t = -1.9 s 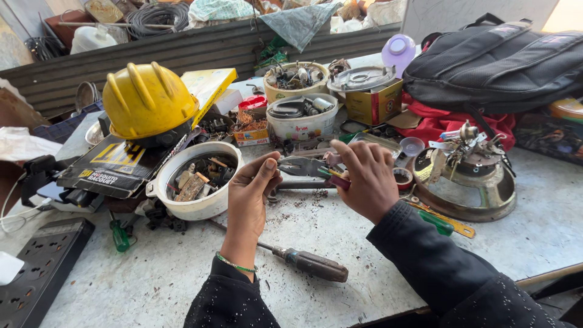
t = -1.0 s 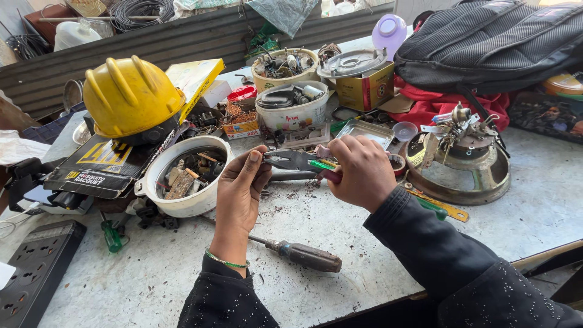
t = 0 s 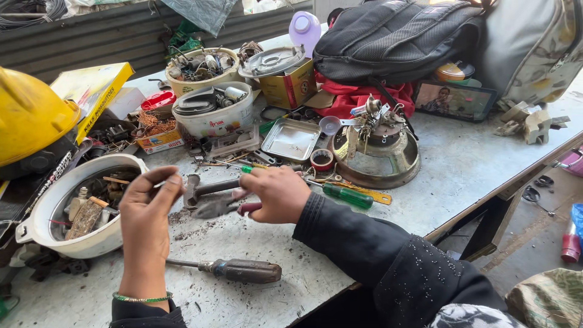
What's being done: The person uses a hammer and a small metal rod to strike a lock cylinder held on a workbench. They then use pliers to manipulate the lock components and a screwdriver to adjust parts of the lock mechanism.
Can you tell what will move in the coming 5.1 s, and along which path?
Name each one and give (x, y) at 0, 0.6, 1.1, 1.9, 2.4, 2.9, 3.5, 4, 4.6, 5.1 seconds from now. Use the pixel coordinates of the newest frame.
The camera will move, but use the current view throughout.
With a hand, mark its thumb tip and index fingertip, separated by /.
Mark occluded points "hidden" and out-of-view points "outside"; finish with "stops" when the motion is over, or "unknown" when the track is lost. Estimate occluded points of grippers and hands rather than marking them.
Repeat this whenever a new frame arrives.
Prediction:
small red lock cylinder: hidden (213, 188) (219, 198) hidden hidden hidden hidden hidden (217, 185) hidden
left hand: (174, 179)/(172, 170) (203, 190)/(210, 180) (216, 195)/(222, 178) (191, 178)/(192, 164) (189, 179)/(191, 166) (190, 179)/(193, 165) (191, 178)/(193, 165) (194, 178)/(196, 165) (220, 200)/(218, 178) (235, 211)/(236, 196)
right hand: (246, 214)/(248, 190) (234, 203)/(234, 188) (222, 202)/(223, 192) (390, 112)/(392, 106) (385, 130)/(385, 125) (386, 129)/(387, 125) (391, 136)/(386, 129) (388, 128)/(387, 123) (230, 181)/(226, 176) (276, 154)/(275, 148)

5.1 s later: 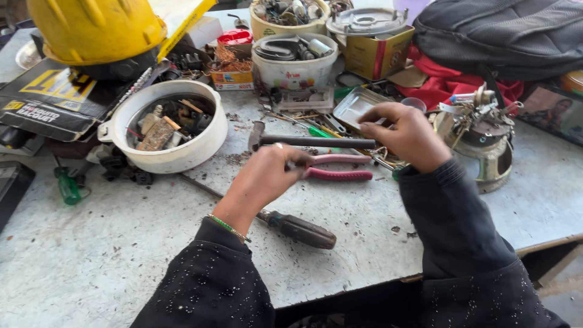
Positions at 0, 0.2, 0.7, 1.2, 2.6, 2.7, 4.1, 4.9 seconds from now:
small red lock cylinder: hidden hidden hidden hidden (279, 127) (278, 124) (298, 137) hidden
left hand: (307, 173)/(311, 160) (300, 201)/(308, 191) (307, 201)/(307, 191) (307, 199)/(309, 191) (270, 129)/(279, 118) (272, 129)/(278, 117) (293, 139)/(298, 129) (301, 157)/(304, 147)
right hand: (364, 129)/(362, 122) (379, 148)/(382, 142) (328, 147)/(322, 140) (325, 151)/(328, 147) (360, 119)/(358, 109) (370, 115)/(367, 106) (362, 141)/(361, 137) (363, 134)/(365, 128)

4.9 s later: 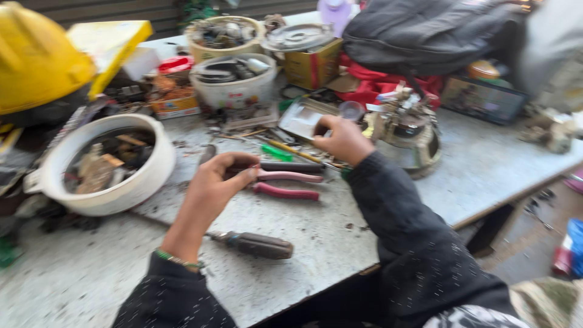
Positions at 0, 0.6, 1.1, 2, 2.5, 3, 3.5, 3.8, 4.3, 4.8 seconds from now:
small red lock cylinder: hidden hidden (277, 190) hidden hidden hidden hidden (265, 197) hidden hidden
left hand: (255, 172)/(257, 161) (269, 198)/(277, 188) (273, 204)/(272, 195) (274, 205)/(271, 194) (270, 189)/(268, 181) (251, 184)/(253, 171) (250, 195)/(249, 180) (261, 197)/(261, 187) (267, 197)/(263, 188) (261, 196)/(257, 184)
right hand: (315, 139)/(317, 133) (302, 150)/(298, 149) (290, 191)/(284, 186) (280, 200)/(275, 198) (277, 183)/(270, 171) (242, 183)/(240, 173) (255, 193)/(249, 187) (274, 192)/(265, 187) (275, 194)/(269, 186) (269, 194)/(262, 177)

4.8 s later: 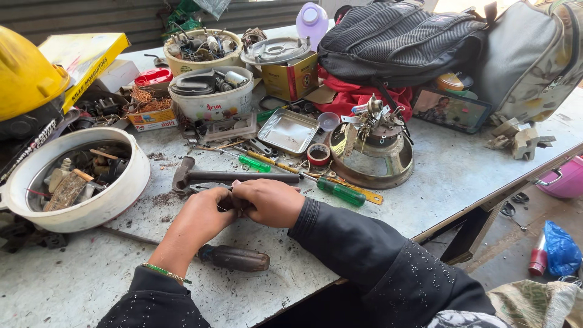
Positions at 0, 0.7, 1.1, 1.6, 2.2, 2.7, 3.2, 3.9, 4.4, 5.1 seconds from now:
left hand: (235, 213)/(232, 200) (239, 209)/(230, 198) (235, 208)/(229, 198) (235, 207)/(232, 197) (235, 200)/(231, 191) (235, 196)/(236, 186) (234, 191)/(232, 188) (238, 203)/(234, 196) stops
right hand: (243, 211)/(235, 194) (249, 198)/(234, 181) (246, 212)/(238, 197) (243, 215)/(243, 201) (242, 210)/(238, 194) (244, 198)/(247, 189) (245, 201)/(242, 195) (249, 208)/(247, 195) stops

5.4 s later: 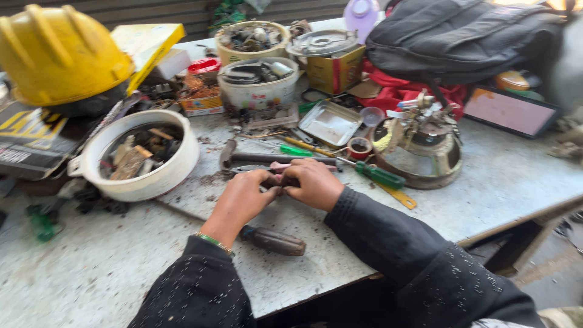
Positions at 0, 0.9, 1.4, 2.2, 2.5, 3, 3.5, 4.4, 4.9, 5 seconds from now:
right hand: (286, 192)/(286, 183) (301, 162)/(299, 154) (298, 170)/(300, 155) (283, 178)/(283, 171) (288, 184)/(286, 179) (285, 189)/(287, 182) (287, 191)/(282, 183) (285, 191)/(284, 183) (285, 192)/(279, 174) (286, 191)/(278, 175)

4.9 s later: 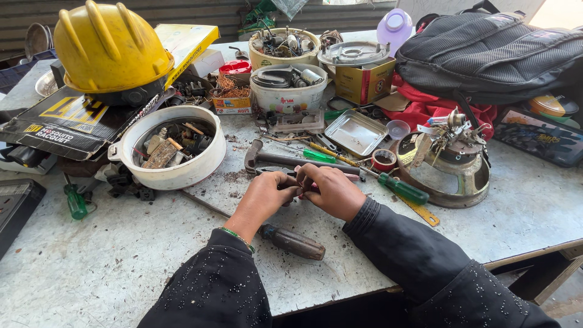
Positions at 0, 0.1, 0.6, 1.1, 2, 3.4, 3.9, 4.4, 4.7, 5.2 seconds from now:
metal hammer: (296, 162) (296, 162) (296, 162) (296, 162) (296, 162) (296, 162) (296, 162) (299, 161) (320, 137) (336, 196)
right hand: (305, 195)/(301, 177) (306, 195)/(300, 178) (307, 196)/(301, 174) (307, 195)/(305, 181) (309, 194)/(306, 180) (317, 176)/(309, 172) (310, 166)/(307, 157) (308, 169)/(304, 141) (335, 153)/(335, 136) (358, 232)/(351, 194)

